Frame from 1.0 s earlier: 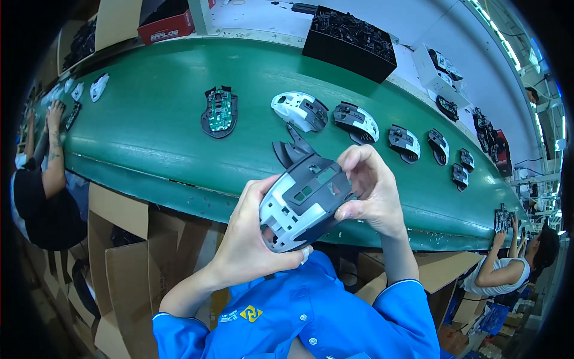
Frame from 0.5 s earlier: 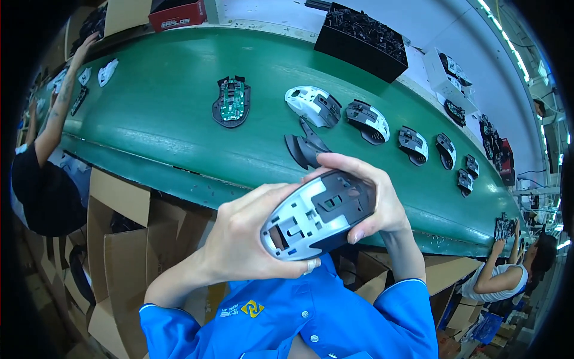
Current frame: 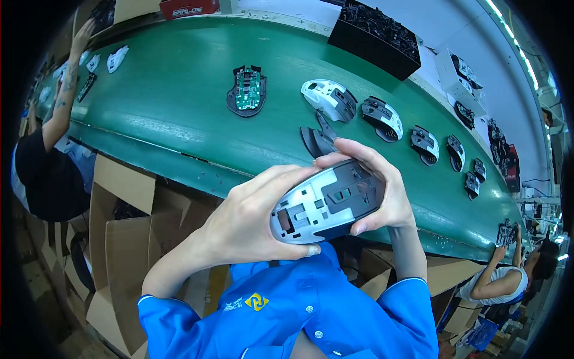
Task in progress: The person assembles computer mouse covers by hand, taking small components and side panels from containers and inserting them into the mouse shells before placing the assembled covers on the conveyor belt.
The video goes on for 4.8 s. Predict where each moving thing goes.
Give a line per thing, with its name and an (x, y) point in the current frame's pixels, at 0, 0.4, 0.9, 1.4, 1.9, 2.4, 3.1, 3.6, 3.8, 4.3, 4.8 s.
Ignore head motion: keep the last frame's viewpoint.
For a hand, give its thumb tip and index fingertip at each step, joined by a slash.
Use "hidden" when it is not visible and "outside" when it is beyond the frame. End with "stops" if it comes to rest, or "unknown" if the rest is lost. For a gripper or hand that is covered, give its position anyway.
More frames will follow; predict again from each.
grey and white mouse shell: (326, 202) (322, 201) (308, 188) (206, 136) (213, 129) (220, 123) (256, 129) (283, 181) (285, 187) (286, 194) (278, 184)
left hand: (307, 247)/(313, 168) (299, 243)/(315, 164) (300, 226)/(299, 170) (166, 137)/(222, 124) unknown
right hand: (350, 244)/(333, 137) (351, 236)/(336, 131) (314, 225)/(319, 139) (360, 15)/(357, 12) (352, 12)/(351, 5) (352, 17)/(351, 11) (325, 84)/(318, 71) (323, 192)/(312, 176) (322, 207)/(326, 198) (321, 216)/(312, 199) (286, 185)/(288, 126)

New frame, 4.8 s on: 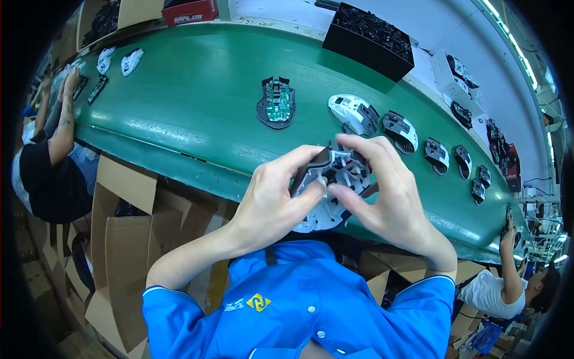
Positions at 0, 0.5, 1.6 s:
grey and white mouse shell: (327, 190) (320, 177) (386, 178)
left hand: (317, 184)/(326, 159) (306, 170)/(309, 140) (285, 203)/(294, 124)
right hand: (336, 191)/(342, 136) (318, 189)/(348, 125) (396, 186)/(393, 126)

